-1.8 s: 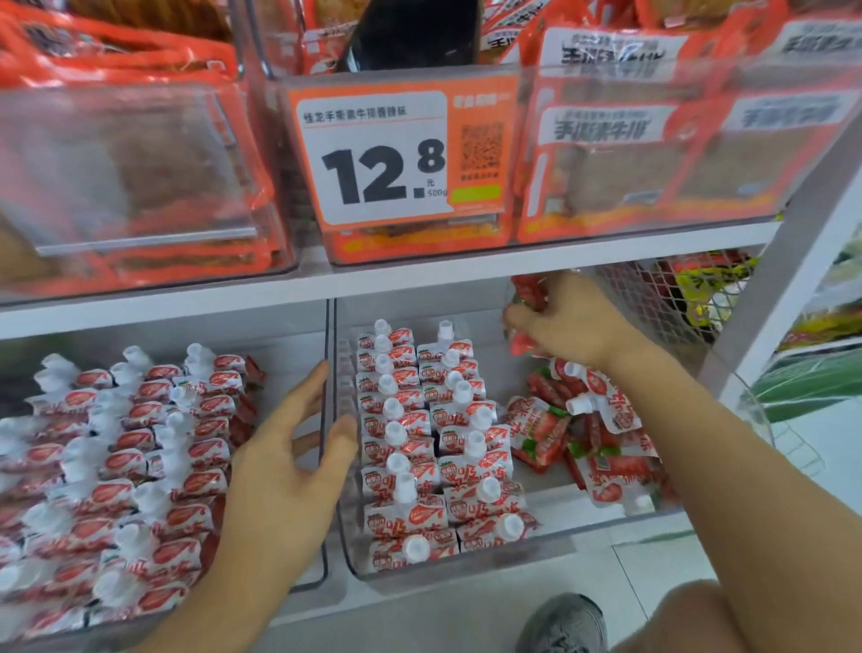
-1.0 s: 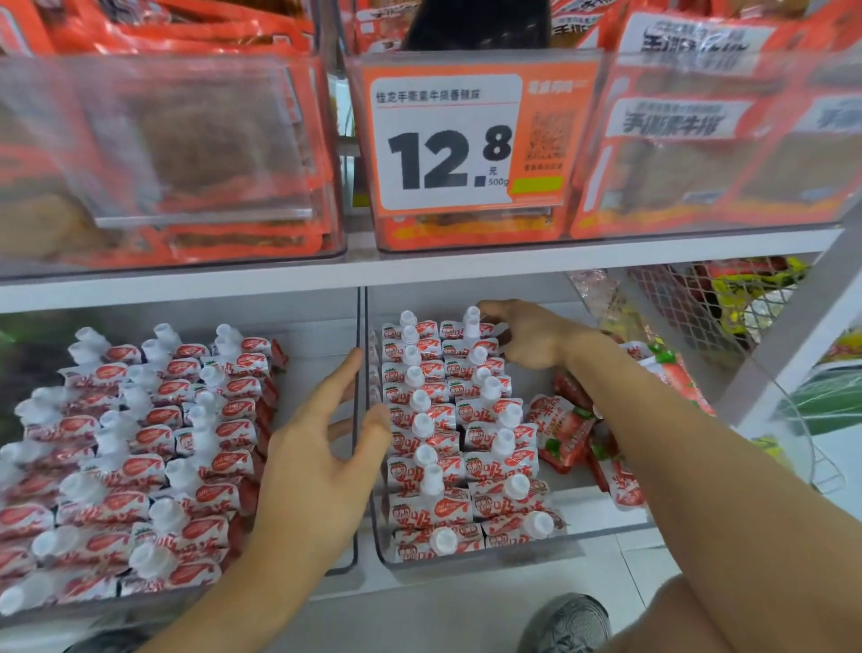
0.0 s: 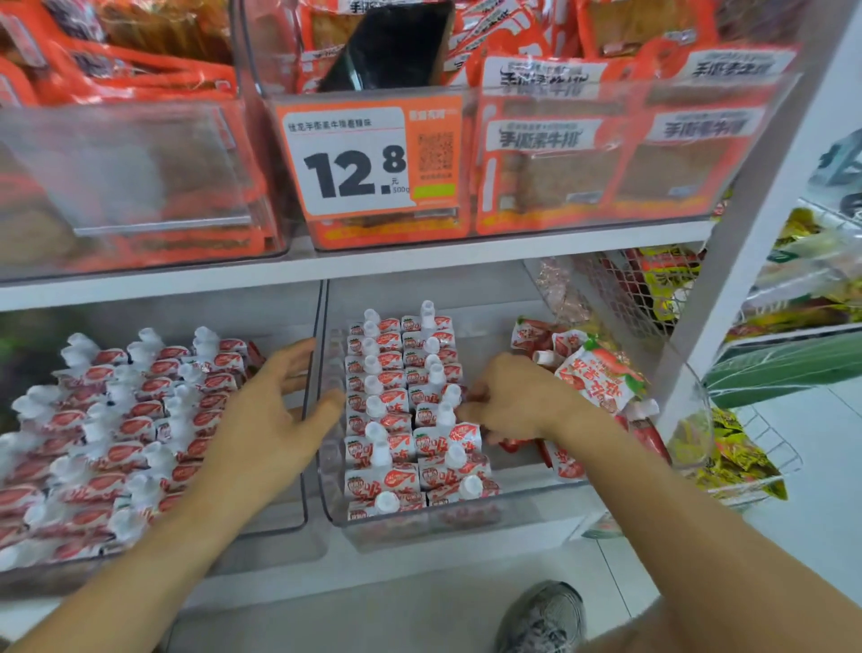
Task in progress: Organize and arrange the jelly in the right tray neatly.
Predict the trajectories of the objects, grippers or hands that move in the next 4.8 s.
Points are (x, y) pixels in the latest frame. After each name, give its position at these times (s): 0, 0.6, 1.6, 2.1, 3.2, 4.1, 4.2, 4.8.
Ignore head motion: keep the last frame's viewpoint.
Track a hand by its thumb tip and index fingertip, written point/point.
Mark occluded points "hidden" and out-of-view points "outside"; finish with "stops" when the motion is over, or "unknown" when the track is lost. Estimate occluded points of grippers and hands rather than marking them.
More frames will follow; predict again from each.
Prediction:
red and white jelly pouch: hidden (567, 376) (501, 362) (493, 359) (437, 337) (408, 359) (408, 357) (418, 345)
red and white jelly pouch: hidden hidden (577, 355) (545, 367) (476, 383) (442, 393) (443, 393) (458, 387)
red and white jelly pouch: hidden hidden hidden hidden (520, 414) (508, 369) (516, 335) (515, 351)
left hand: (340, 393)/(319, 337) (516, 389)/(520, 374) (509, 395)/(497, 347) (512, 385)/(487, 343) (483, 368)/(465, 350) (431, 379)/(433, 334) (431, 381)/(434, 337) (447, 376)/(446, 358)
right hand: (466, 408)/(495, 426) (534, 416)/(527, 350) (560, 442)/(588, 397) (506, 386)/(523, 361) (479, 365)/(482, 337) (532, 386)/(518, 341) (539, 352)/(535, 309) (506, 354)/(511, 323)

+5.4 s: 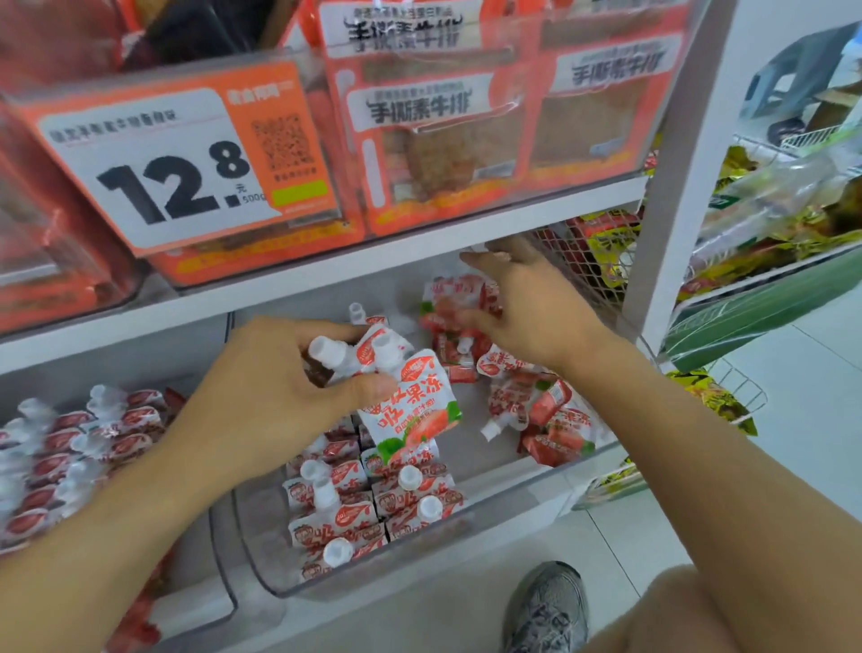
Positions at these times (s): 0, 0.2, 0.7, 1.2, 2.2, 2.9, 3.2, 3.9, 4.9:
red and white jelly pouch: (361, 353) (434, 328) (472, 406) (489, 414) (483, 468) (496, 465) (495, 462) (478, 465) (478, 465)
red and white jelly pouch: (411, 404) (462, 376) (479, 442) (497, 464) (487, 496) (510, 482) (511, 479) (493, 492) (512, 478)
red and white jelly pouch: (455, 303) (447, 312) (429, 333) stops
red and white jelly pouch: hidden hidden (503, 342) (515, 360) (498, 340) stops
red and white jelly pouch: hidden hidden hidden hidden (500, 396) (500, 396) (514, 372) (467, 420) (488, 445)
left hand: (401, 385)/(401, 360) (465, 355)/(457, 333) (463, 430)/(459, 402) (496, 435)/(463, 428) (440, 553)/(434, 511) (537, 486)/(501, 468) (511, 478)/(494, 458) (459, 524)/(431, 485) (537, 478)/(498, 423)
right hand: (458, 312)/(466, 260) (510, 366)/(503, 349) (549, 465)/(490, 375) (540, 382)/(523, 335) (475, 488)/(449, 466) (537, 419)/(521, 388) (514, 378)/(519, 375) (476, 434)/(448, 406) (539, 466)/(549, 419)

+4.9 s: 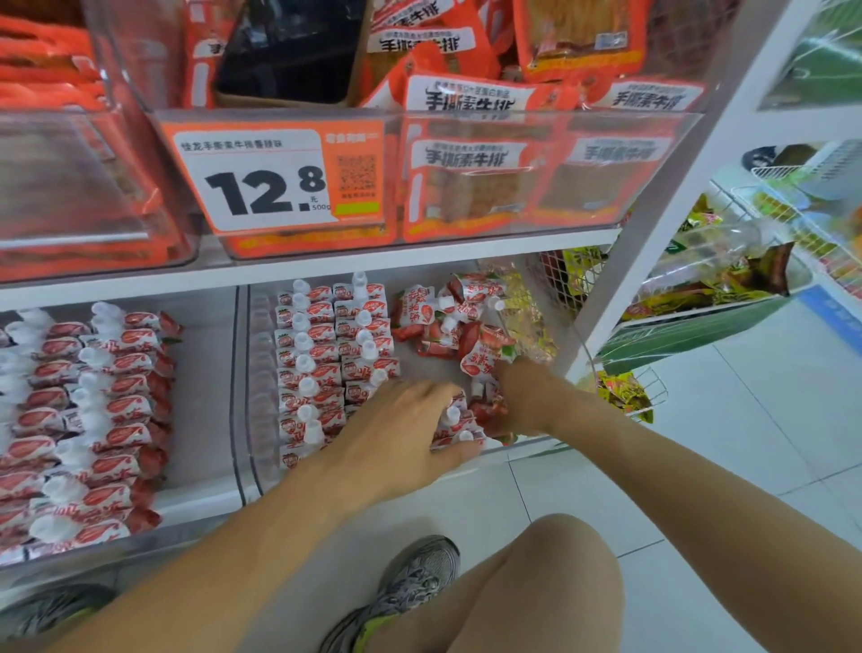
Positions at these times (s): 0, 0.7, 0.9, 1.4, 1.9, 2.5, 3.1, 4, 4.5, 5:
red and white jelly pouch: (485, 350) hidden hidden hidden hidden hidden hidden hidden (459, 334) (464, 322)
red and white jelly pouch: (492, 401) (490, 342) (441, 343) (436, 378) stops
red and white jelly pouch: hidden (481, 378) (481, 378) (481, 378) (481, 378) (483, 364) (483, 346) (425, 358) (432, 360) (432, 360)
left hand: (487, 443)/(463, 395) (471, 438)/(463, 392) (436, 452)/(425, 406) (431, 469)/(400, 402) (433, 470)/(404, 398) (432, 469)/(402, 406) (430, 467)/(400, 418) (428, 466)/(399, 422) (431, 470)/(404, 417) (433, 339)/(429, 315)
right hand: (485, 429)/(500, 393) (468, 358)/(477, 331) (429, 370)/(425, 330) (456, 389)/(424, 374) (483, 371)/(438, 326) (499, 395)/(482, 354) (495, 338)/(476, 322) (456, 357)/(422, 349) (459, 368)/(458, 295) (504, 315)/(479, 293)

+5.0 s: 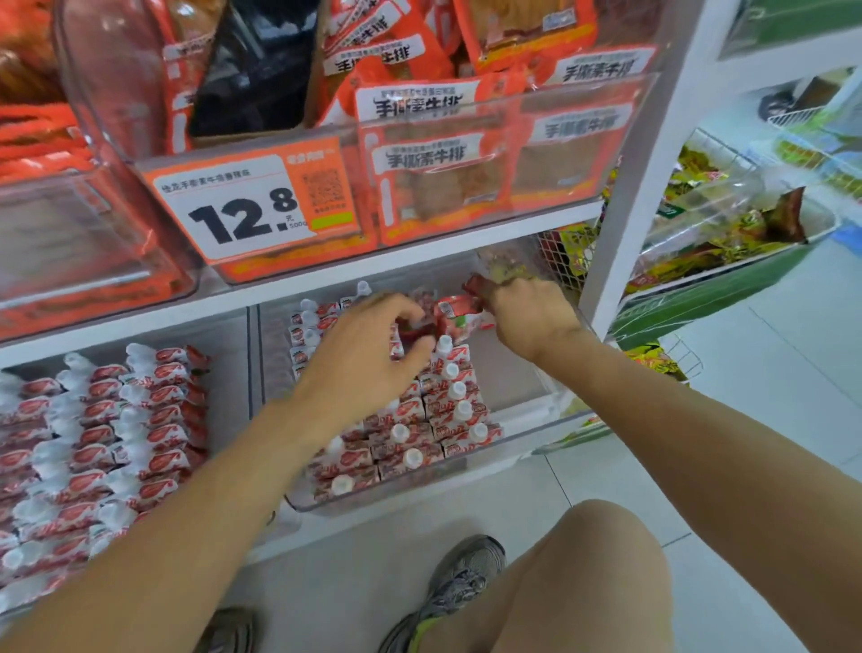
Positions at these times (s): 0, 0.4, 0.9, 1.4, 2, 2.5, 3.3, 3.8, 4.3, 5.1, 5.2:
red and white jelly pouch: (420, 310) (438, 310) (451, 301) (440, 333) (427, 337) stops
red and white jelly pouch: (465, 316) (500, 361) (492, 361) (496, 347) (520, 395) stops
red and white jelly pouch: (473, 287) (473, 287) (473, 287) (473, 287) (461, 307) (480, 327) (433, 315) (426, 325) (432, 325) (418, 320) (418, 320)
red and white jelly pouch: hidden hidden hidden hidden hidden (487, 301) (423, 283) (436, 278) (441, 295) (421, 305) (421, 305)
left hand: (431, 335)/(426, 313) (444, 325)/(453, 287) (460, 325)/(452, 280) (441, 340)/(426, 339) (420, 292)/(434, 307) (480, 320)/(488, 282) (424, 283)/(405, 255) (440, 294)/(427, 283) (434, 337)/(429, 326) (417, 331)/(405, 294) (421, 337)/(408, 297)
right hand: (506, 304)/(480, 287) (506, 340)/(499, 297) (478, 388)/(468, 326) (491, 370)/(479, 323) (471, 312)/(455, 295) (482, 341)/(470, 309) (436, 322)/(433, 314) (434, 309)/(458, 274) (435, 310)/(436, 289) (432, 282)/(420, 277) (454, 289)/(445, 273)

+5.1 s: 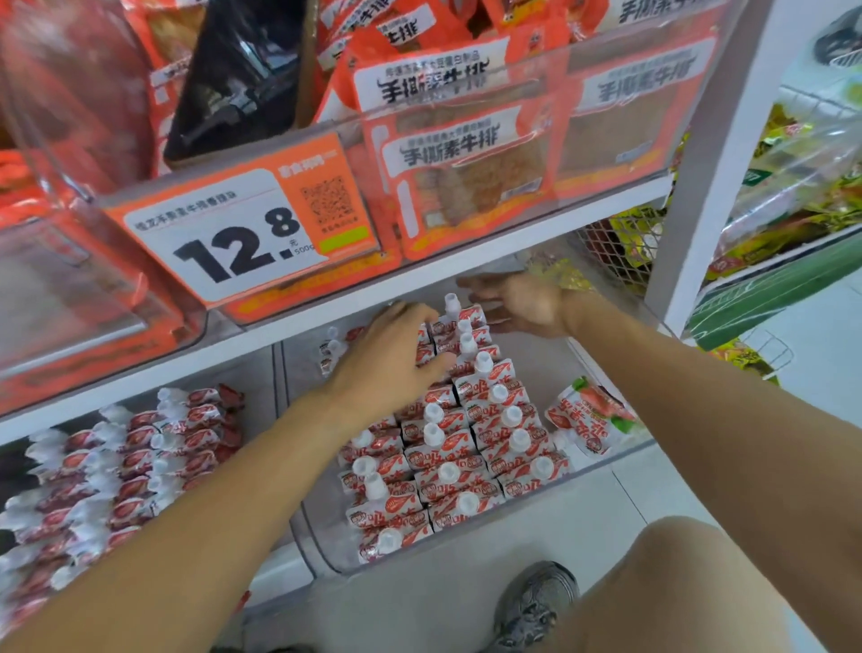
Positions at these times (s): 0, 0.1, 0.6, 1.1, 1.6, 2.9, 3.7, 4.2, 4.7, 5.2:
red and white jelly pouch: (475, 362) (475, 362) (475, 362) (475, 362) (475, 362) (475, 362) (475, 362) (475, 362) (448, 350) (462, 342)
red and white jelly pouch: (589, 416) (589, 416) (588, 428) (533, 299) (461, 296) (437, 316) (437, 316) (437, 316) (437, 316) (450, 310)
red and white jelly pouch: (497, 403) (497, 403) (497, 403) (497, 403) (497, 403) (497, 403) (478, 412) (492, 410) (497, 416) (497, 416)
red and white jelly pouch: (465, 341) (465, 341) (465, 341) (465, 341) (465, 341) (465, 341) (465, 341) (465, 341) (441, 335) (451, 329)
left hand: (457, 351)/(439, 310) (462, 357)/(443, 313) (455, 375)/(442, 345) (476, 349)/(448, 291) (451, 351)/(434, 308) (480, 524)/(441, 419) (468, 519)/(428, 417) (464, 523)/(438, 419) (485, 521)/(475, 467) (472, 489)/(434, 398)
right hand: (468, 293)/(454, 288) (493, 297)/(481, 280) (590, 450)/(561, 401) (537, 300)/(555, 264) (479, 291)/(474, 281) (508, 474)/(488, 370) (461, 472)/(441, 390) (494, 463)/(463, 388) (444, 402)/(416, 323) (457, 388)/(439, 324)

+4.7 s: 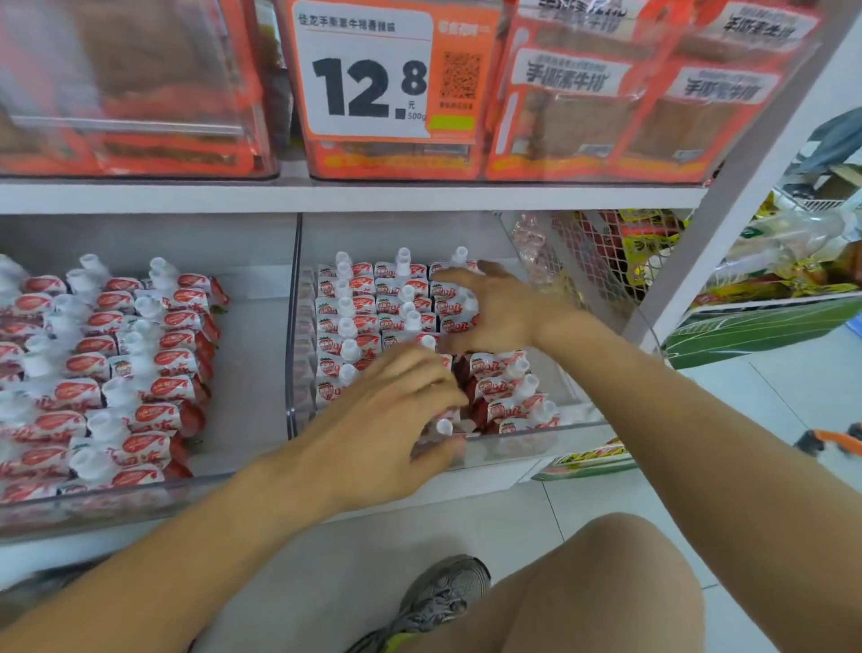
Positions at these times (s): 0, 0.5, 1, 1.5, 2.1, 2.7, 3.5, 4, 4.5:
red and white jelly pouch: (512, 405) (511, 401) (511, 401) (511, 404) (524, 403) (535, 403) (535, 403) (535, 403) (582, 390)
red and white jelly pouch: (523, 424) (523, 424) (523, 424) (523, 424) (523, 424) (523, 424) (523, 424) (523, 424) (611, 406)
red and white jelly pouch: (455, 306) (466, 306) (468, 306) (483, 304) (483, 304) (483, 304) (534, 298) (551, 294) (551, 294)
red and white jelly pouch: (455, 269) (465, 272) (472, 267) (485, 270) (485, 270) (485, 270) (538, 262) (547, 259) (547, 259)
red and white jelly pouch: (502, 385) (502, 385) (502, 385) (504, 386) (506, 387) (520, 383) (520, 383) (527, 382) (579, 372)
red and white jelly pouch: (494, 364) (494, 364) (494, 364) (496, 360) (500, 364) (526, 365) stops
red and white jelly pouch: (484, 332) (484, 332) (484, 332) (496, 336) (499, 338) (512, 344) stops
red and white jelly pouch: (453, 289) (460, 290) (466, 291) (483, 288) (483, 288) (483, 288) (536, 280) (548, 278) (548, 278)
left hand: (471, 444)/(467, 401) (468, 409)/(445, 330) (467, 404)/(441, 340) (465, 405)/(442, 339) (464, 404)/(444, 341) (528, 337)/(496, 264) (542, 270)/(527, 272) (557, 359)/(509, 354) (610, 421)/(592, 411)
right hand: (443, 348)/(433, 272) (454, 343)/(449, 284) (459, 313)/(443, 271) (474, 388)/(479, 299) (484, 428)/(487, 317) (599, 308)/(627, 260) (609, 391)/(623, 303) (613, 396)/(617, 309) (603, 392)/(613, 320)

